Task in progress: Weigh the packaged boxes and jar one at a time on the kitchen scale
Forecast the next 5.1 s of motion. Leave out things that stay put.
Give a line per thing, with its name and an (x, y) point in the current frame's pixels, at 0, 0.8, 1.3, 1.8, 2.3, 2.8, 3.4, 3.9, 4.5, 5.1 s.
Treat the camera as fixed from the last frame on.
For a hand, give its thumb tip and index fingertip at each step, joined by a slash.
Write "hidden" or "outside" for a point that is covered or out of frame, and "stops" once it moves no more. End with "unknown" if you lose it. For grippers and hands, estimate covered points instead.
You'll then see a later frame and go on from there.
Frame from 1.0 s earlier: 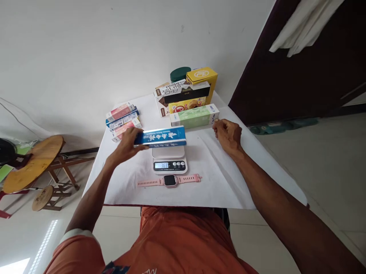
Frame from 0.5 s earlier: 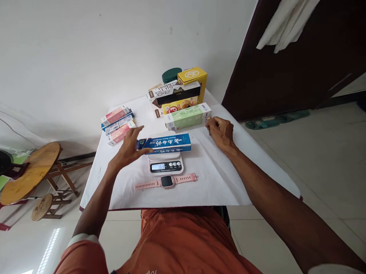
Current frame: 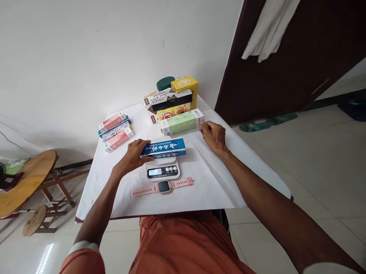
blue toothpaste box: (163, 149) (184, 111) (181, 114) stops
long pink and white toothpaste box: (119, 140) (119, 140) (119, 140) (120, 144) (153, 146) (160, 148) (173, 127) (181, 104) stops
left hand: (154, 156)/(152, 143) (178, 119)/(172, 109) (127, 138)/(120, 132) (120, 151)/(115, 148) (145, 156)/(141, 147) (155, 158)/(150, 142) (167, 137)/(162, 123) (178, 112)/(170, 99) (117, 127)/(107, 118) (116, 129)/(110, 125)

